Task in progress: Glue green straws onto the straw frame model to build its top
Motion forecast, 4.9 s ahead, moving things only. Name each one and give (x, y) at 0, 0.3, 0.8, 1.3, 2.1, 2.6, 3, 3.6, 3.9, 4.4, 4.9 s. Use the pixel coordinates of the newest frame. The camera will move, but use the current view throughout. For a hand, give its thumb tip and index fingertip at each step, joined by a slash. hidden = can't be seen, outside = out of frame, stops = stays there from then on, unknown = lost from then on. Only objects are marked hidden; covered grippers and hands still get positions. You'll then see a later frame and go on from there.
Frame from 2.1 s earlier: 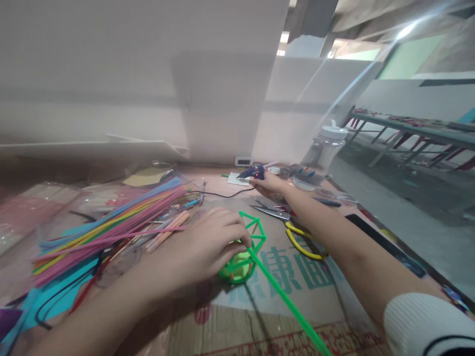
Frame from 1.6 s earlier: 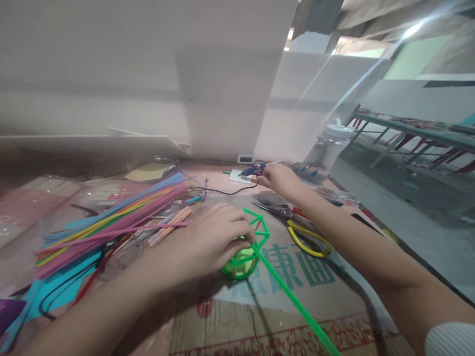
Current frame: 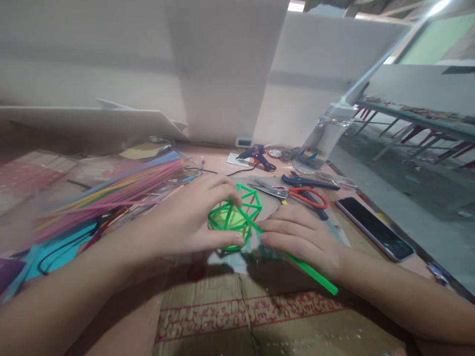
green straw: (286, 251) (286, 256) (271, 271) (267, 271) (267, 272) (260, 276) (256, 273) (269, 265) (273, 264) (278, 259) (275, 262)
left hand: (242, 231)/(239, 209) (237, 231)/(231, 220) (236, 227)/(228, 228) (235, 226)/(229, 226) (230, 228)/(243, 218) (235, 231)/(247, 214) (233, 226)/(245, 215) (236, 224)/(239, 215) (240, 225)/(249, 210) (238, 222)/(242, 214) (236, 221)/(234, 222)
right hand: (279, 250)/(255, 243) (281, 254)/(259, 247) (269, 265)/(253, 257) (270, 269)/(250, 257) (272, 270)/(252, 257) (267, 253)/(253, 246) (263, 253)/(250, 246) (263, 234)/(259, 232) (259, 240)/(256, 237) (263, 235)/(255, 233) (261, 238)/(253, 235)

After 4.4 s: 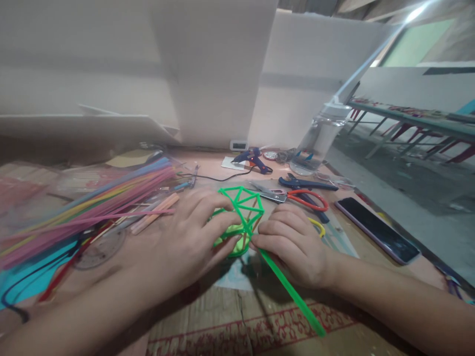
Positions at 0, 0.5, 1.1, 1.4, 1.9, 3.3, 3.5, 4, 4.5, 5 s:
green straw frame model: (237, 222) (237, 221) (237, 222) (238, 220) (235, 210) stops
green straw: (280, 275) (276, 279) (270, 282) (268, 279) (228, 260) (236, 256) (240, 256) stops
scissors with red and yellow handles: (284, 199) (284, 199) (284, 199) (284, 199) (284, 199) (284, 199) (284, 199) (284, 199) (286, 197) (328, 165)
small pink thread snips: hidden hidden hidden hidden hidden (276, 178) (290, 154) (269, 191) (259, 212) (259, 212)
left hand: (234, 233)/(238, 225) (231, 232)/(229, 234) (233, 235)/(245, 216) (228, 234)/(232, 224) (224, 218)/(223, 199) (222, 219)/(225, 211) (222, 218)/(225, 212) (223, 220)/(225, 216) (224, 221)/(226, 211) (221, 215)/(223, 215)
right hand: (262, 247)/(253, 245) (260, 250)/(251, 248) (261, 253)/(249, 249) (291, 198)/(278, 191) (283, 189)/(274, 186) (275, 179)/(277, 183) (293, 163)/(288, 162) (278, 189)/(268, 170) (290, 211)/(281, 189) (302, 178)/(313, 156)

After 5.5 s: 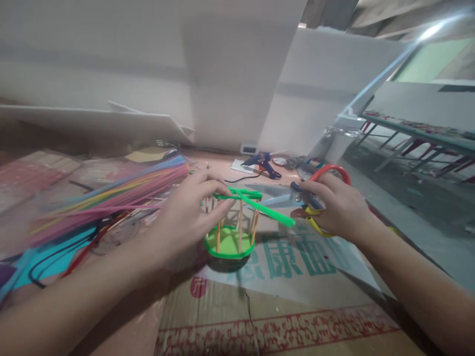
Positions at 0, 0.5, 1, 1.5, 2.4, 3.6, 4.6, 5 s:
green straw frame model: (232, 224) (232, 231) (237, 234) (240, 234) (233, 207) (231, 207) (242, 210) (243, 210)
green straw: (267, 212) (279, 219) (288, 215) (287, 220) (277, 186) (274, 171) (270, 183) (266, 194)
scissors with red and yellow handles: (303, 200) (291, 205) (291, 207) (293, 211) (308, 202) (304, 204) stops
left hand: (229, 198)/(229, 201) (228, 207)/(233, 205) (228, 212)/(237, 204) (226, 217)/(241, 202) (219, 215)/(225, 192) (213, 220)/(225, 198) (195, 180)/(193, 184) (232, 188)/(234, 186)
right hand: (292, 208)/(300, 187) (284, 209)/(288, 193) (283, 212)/(286, 195) (282, 215)/(285, 198) (300, 212)/(299, 198) (277, 175)/(273, 175) (287, 183)/(278, 182) (273, 200)/(265, 197)

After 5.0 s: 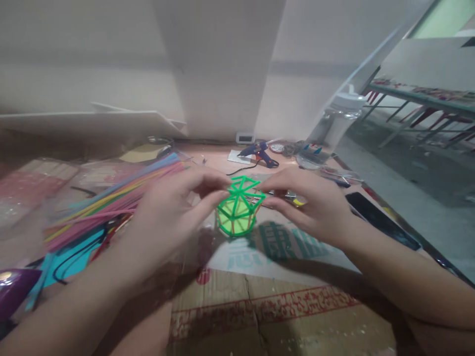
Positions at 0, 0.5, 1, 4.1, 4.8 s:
green straw frame model: (238, 207) (238, 205) (239, 204) (246, 213) (240, 219)
left hand: (223, 190)/(225, 187) (231, 223)/(237, 213) (231, 218)/(236, 213) (238, 192)/(235, 196) (226, 206)/(229, 208)
right hand: (263, 200)/(256, 196) (277, 191)/(276, 196) (269, 194)/(266, 196) unknown

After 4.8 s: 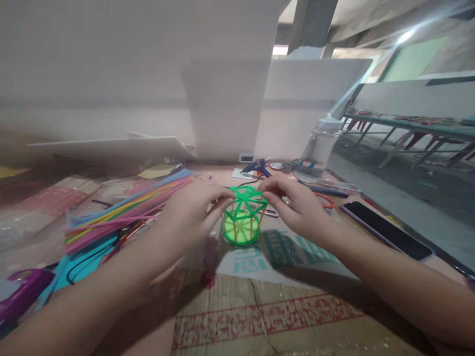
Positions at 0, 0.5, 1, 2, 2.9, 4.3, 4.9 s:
green straw frame model: (243, 216) (244, 212) (250, 214) (256, 216) (256, 217) (255, 214) (256, 230)
green straw: (251, 196) (257, 210) (278, 179) hidden hidden hidden (243, 192)
left hand: (231, 200)/(233, 204) (241, 205)/(237, 217) unknown
right hand: (261, 193)/(260, 197) (264, 197)/(263, 201) (282, 183)/(281, 186) (269, 200)/(270, 206) (265, 202)/(267, 206) (267, 199)/(269, 205) (263, 206)/(268, 212)

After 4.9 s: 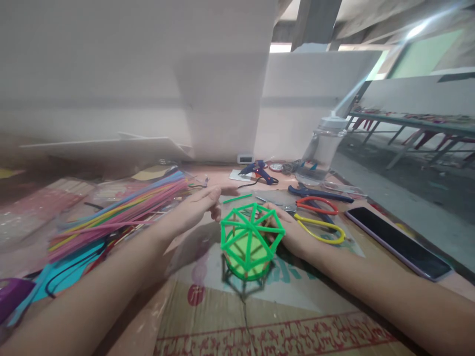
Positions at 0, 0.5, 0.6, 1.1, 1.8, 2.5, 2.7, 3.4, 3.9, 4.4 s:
green straw frame model: (250, 241) (247, 216) (247, 218) (250, 222) stops
green straw: (237, 199) (276, 187) (285, 174) (256, 223) (252, 227) stops
left hand: (226, 189)/(237, 191) (225, 194)/(224, 198) (228, 217)/(232, 205) (240, 235)/(242, 229) (240, 232)/(244, 222) (240, 232)/(245, 229) (238, 231)/(246, 234) (241, 231)/(244, 235) (241, 230)/(244, 235) (236, 231)/(244, 233)
right hand: (258, 215)/(264, 220) (274, 190)/(277, 197) (283, 181)/(288, 185) (270, 216)/(269, 220) (265, 223)/(263, 227) (267, 222)/(266, 228) (266, 222)/(265, 228) (286, 202)/(272, 208) (307, 176)/(309, 184) (274, 219)/(265, 221)

